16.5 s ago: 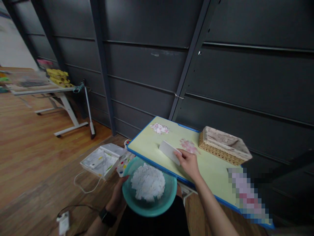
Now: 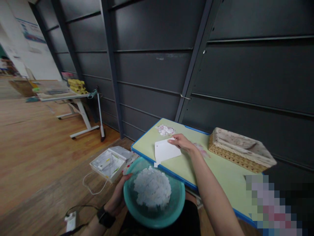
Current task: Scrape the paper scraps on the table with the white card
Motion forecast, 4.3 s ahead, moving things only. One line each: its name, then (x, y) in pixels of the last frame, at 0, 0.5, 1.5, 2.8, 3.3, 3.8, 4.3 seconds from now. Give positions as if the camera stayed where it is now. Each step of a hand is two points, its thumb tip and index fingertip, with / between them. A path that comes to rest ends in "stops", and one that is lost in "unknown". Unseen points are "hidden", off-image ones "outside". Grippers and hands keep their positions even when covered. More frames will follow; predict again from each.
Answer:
white card: (166, 151) (167, 141) (170, 132) (169, 137) (169, 143) (164, 150) (183, 129)
small white paper scrap: hidden hidden (159, 137) (159, 142) (159, 152) (157, 160) hidden
left hand: (135, 175)/(139, 174) (132, 174)/(138, 173) (132, 176)/(137, 174) (132, 175)/(135, 177) (132, 174)/(135, 173) (131, 173)/(132, 175) (133, 175)/(134, 177)
right hand: (169, 142)/(171, 143) (173, 135)/(173, 136) (176, 129)/(175, 130) (174, 131)/(174, 133) (172, 136)/(175, 139) (169, 146)/(173, 146) (190, 125)/(190, 128)

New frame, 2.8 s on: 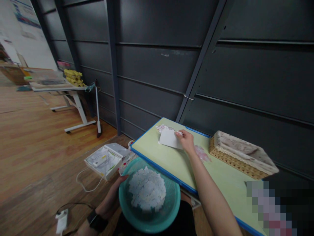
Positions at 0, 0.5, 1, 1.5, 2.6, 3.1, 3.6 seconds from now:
white card: (170, 138) (170, 144) (165, 151) (185, 130) (176, 129) (177, 130) (180, 128)
teal plastic basin of paper scraps: (149, 194) (149, 193) (149, 193) (150, 195) (152, 200) stops
small white paper scrap: (159, 142) (159, 153) (156, 161) hidden hidden hidden hidden
left hand: (130, 177)/(133, 178) (130, 176)/(134, 175) (130, 175)/(130, 177) (132, 177)/(133, 179) (133, 181)/(135, 183) stops
right hand: (176, 133)/(175, 135) (173, 138)/(177, 141) (170, 148)/(175, 147) (193, 127)/(192, 130) (182, 129)/(181, 129) (182, 129)/(182, 129) (184, 129)/(184, 128)

